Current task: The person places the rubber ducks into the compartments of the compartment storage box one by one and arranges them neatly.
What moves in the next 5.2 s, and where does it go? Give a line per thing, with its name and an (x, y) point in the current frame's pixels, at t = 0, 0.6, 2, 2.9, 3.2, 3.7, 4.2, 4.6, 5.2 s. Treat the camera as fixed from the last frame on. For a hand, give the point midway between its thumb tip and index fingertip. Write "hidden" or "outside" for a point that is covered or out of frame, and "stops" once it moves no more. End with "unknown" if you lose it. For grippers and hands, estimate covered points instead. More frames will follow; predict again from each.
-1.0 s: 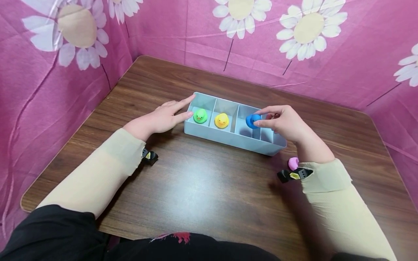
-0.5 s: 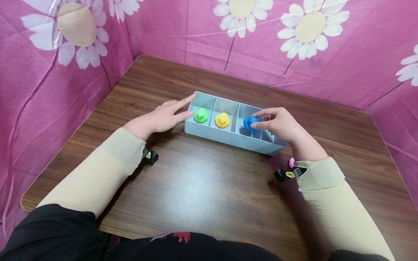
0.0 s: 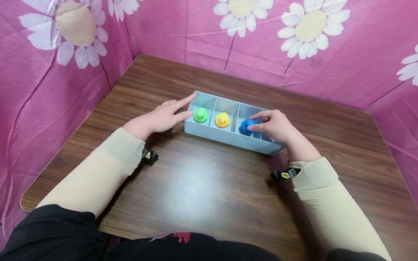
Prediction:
pink rubber duck: (295, 163) (295, 163) (295, 163) (299, 164) (300, 164) (303, 159) (307, 140) (288, 130) (278, 131)
right hand: (254, 124) (251, 125) (283, 121) (312, 162) (311, 164) (314, 158) (318, 138) (299, 126) (287, 128)

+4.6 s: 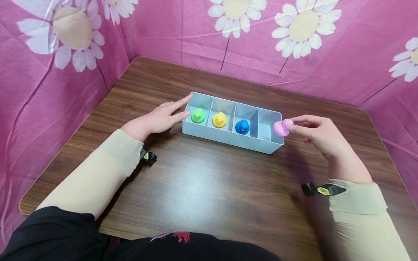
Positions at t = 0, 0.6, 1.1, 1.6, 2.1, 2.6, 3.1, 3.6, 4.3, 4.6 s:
pink rubber duck: (283, 128) (273, 129) (265, 131) stops
right hand: (294, 124) (282, 127) (273, 129) (272, 129) (270, 130) (269, 129) (272, 132) (270, 130) stops

